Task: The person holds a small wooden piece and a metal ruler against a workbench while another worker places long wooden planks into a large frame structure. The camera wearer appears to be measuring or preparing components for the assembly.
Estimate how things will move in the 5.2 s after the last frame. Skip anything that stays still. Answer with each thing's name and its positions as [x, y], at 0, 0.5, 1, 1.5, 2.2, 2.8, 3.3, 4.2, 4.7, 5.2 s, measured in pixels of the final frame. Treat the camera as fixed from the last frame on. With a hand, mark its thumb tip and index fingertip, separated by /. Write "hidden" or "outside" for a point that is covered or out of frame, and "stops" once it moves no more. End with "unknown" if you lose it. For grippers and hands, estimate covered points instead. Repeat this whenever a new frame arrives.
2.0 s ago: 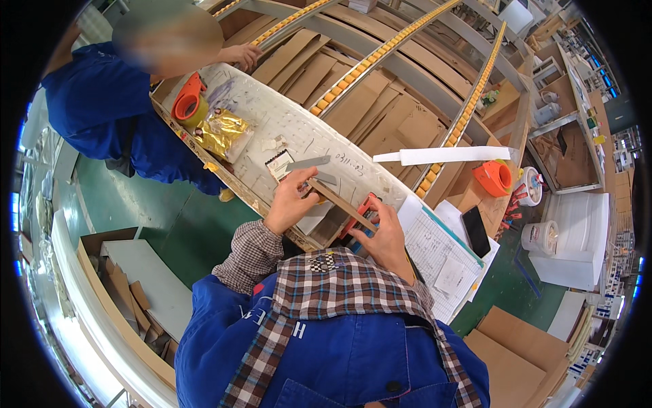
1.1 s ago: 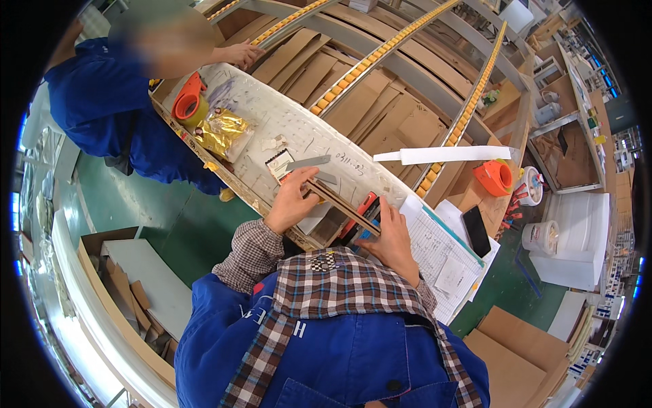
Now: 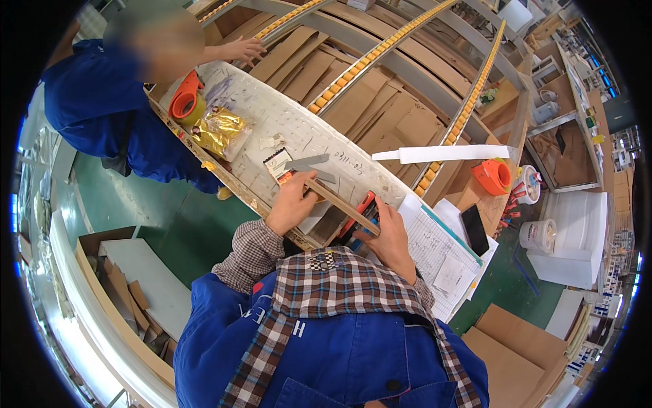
left hand: [311, 190]/[313, 172] [313, 190]/[313, 173] [312, 189]/[314, 172] [313, 189]/[315, 174] [312, 188]/[314, 175] [308, 187]/[314, 171] [309, 188]/[313, 172] [314, 192]/[315, 176] [337, 198]/[319, 178] [335, 189]/[318, 178]
right hand: [357, 236]/[377, 198] [358, 230]/[373, 202] [360, 233]/[370, 208] [357, 227]/[362, 218] [355, 226]/[362, 214] [357, 228]/[363, 213] [356, 226]/[361, 215] [356, 227]/[360, 222] [354, 226]/[359, 218] [348, 227]/[354, 219]

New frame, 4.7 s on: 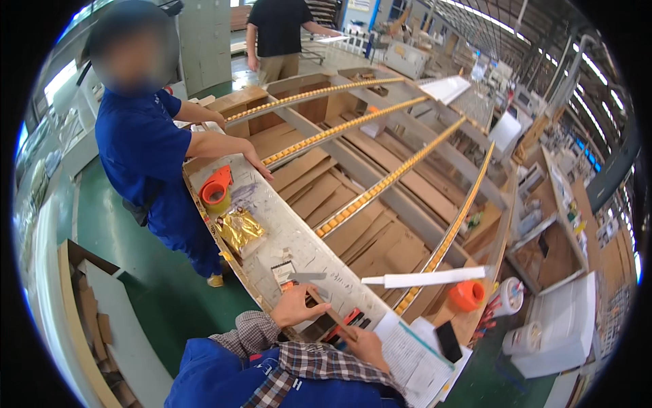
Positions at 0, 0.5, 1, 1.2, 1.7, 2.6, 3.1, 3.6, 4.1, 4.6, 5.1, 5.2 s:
small brown wooden strip: [333, 314] [329, 310] [334, 311] [332, 312] [319, 313] [324, 317] [324, 315] [322, 315] [321, 310] [324, 308] stops
left hand: [327, 308]/[313, 289] [327, 300]/[312, 289] [320, 290]/[314, 279] [317, 288]/[314, 278] [304, 284]/[302, 284] [307, 286]/[298, 295] [310, 287]/[305, 290] [306, 281]/[304, 293] [305, 279]/[306, 287] [306, 281]/[311, 279] [310, 291]/[313, 280] [310, 293]/[314, 280]
right hand: [338, 333]/[342, 327] [332, 333]/[338, 328] [334, 331]/[341, 327] [334, 332]/[339, 327] [323, 330]/[331, 332] [326, 334]/[340, 322] [326, 335]/[340, 327] [326, 332]/[337, 331] [332, 329]/[337, 331] [336, 326]/[340, 334] stops

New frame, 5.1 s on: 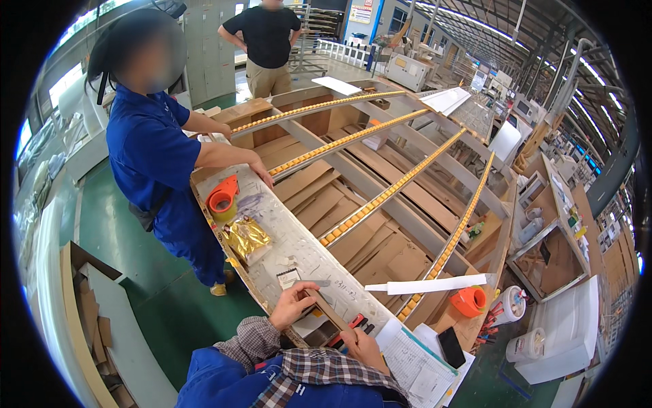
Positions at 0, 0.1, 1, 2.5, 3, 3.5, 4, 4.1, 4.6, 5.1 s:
right hand: [341, 333]/[347, 337] [341, 333]/[348, 335] [348, 330]/[350, 329] [350, 327]/[356, 324] [344, 334]/[354, 322] [344, 335]/[355, 324] [346, 333]/[355, 321] [344, 333]/[354, 321] [349, 332]/[357, 325] [351, 331]/[353, 321]

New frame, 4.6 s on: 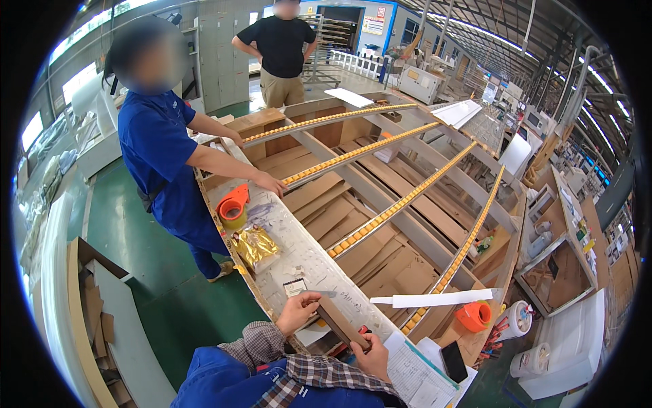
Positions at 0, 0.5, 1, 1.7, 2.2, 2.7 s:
right hand: [353, 343]/[360, 337] [354, 342]/[357, 332] [343, 347]/[355, 333] [338, 346]/[356, 331] [346, 344]/[361, 329] [353, 342]/[360, 329]

